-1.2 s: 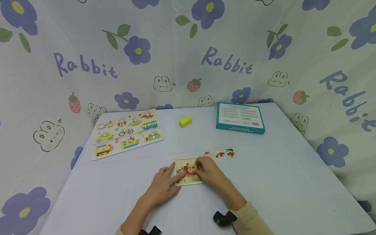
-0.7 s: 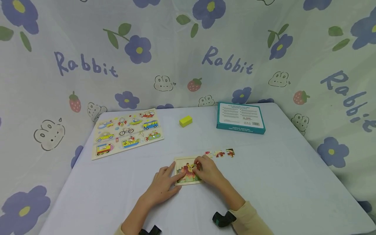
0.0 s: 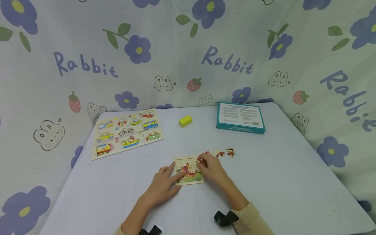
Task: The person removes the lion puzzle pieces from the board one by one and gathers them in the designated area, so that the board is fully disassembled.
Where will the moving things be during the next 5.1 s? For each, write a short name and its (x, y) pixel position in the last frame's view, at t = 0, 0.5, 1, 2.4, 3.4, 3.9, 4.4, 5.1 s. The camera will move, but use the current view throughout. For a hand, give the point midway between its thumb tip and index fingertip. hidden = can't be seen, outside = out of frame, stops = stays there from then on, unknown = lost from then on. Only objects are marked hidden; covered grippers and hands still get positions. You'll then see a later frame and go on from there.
lion puzzle piece with face and mane: (201, 163) (213, 158) (228, 160) (235, 161) stops
right hand: (194, 164) (206, 159) (222, 161) (233, 162) (223, 161) (206, 165) (191, 171) (186, 172)

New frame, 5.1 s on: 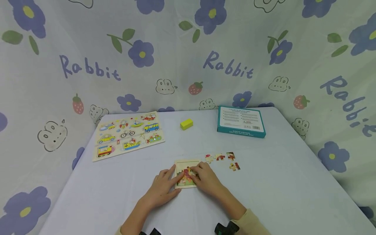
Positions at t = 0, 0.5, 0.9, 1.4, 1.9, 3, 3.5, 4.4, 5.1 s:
lion puzzle piece with red mane: (189, 173) (189, 173) (191, 171) (190, 172) (191, 171) (219, 161) (223, 163) stops
right hand: (186, 174) (187, 175) (187, 175) (188, 174) (189, 172) (218, 161) (222, 163) (217, 170) (219, 170)

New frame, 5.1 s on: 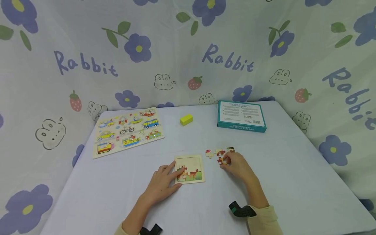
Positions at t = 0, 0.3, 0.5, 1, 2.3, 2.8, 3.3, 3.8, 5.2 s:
right hand: (220, 166) (220, 167) (221, 167) (221, 167) (206, 169) (193, 174) (184, 177) (182, 175) (182, 174)

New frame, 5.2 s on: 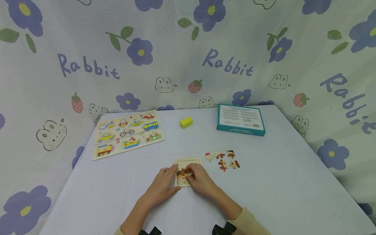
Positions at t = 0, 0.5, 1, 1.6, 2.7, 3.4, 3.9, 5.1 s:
lion puzzle piece with tail: (183, 172) (183, 176) (183, 175) (187, 171) (211, 164) (212, 166) stops
right hand: (182, 176) (183, 177) (183, 176) (188, 172) (211, 162) (213, 165) (212, 165) (205, 168)

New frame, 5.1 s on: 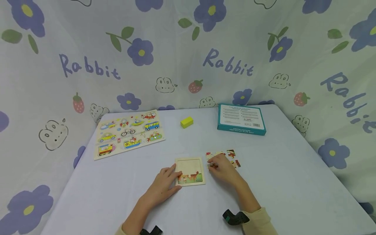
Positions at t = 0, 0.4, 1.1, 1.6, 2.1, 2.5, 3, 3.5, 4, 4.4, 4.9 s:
lion puzzle corner piece with grass: (199, 178) (199, 178) (199, 178) (199, 177) (199, 177) (199, 177) (200, 178) (203, 177) (211, 173) (220, 171) (232, 168)
right hand: (206, 168) (198, 173) (194, 178) (193, 180) (193, 180) (193, 178) (194, 181) (199, 180) (208, 175) (217, 172) (230, 168)

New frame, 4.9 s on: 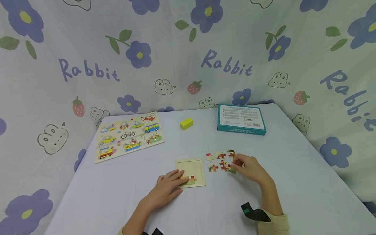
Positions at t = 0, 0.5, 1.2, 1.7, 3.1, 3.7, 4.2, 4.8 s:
lion puzzle corner piece with grass: (232, 169) (241, 172) (240, 176) stops
right hand: (230, 168) (238, 170) (237, 173) (237, 174) (235, 174) (232, 172) (214, 172) (199, 177)

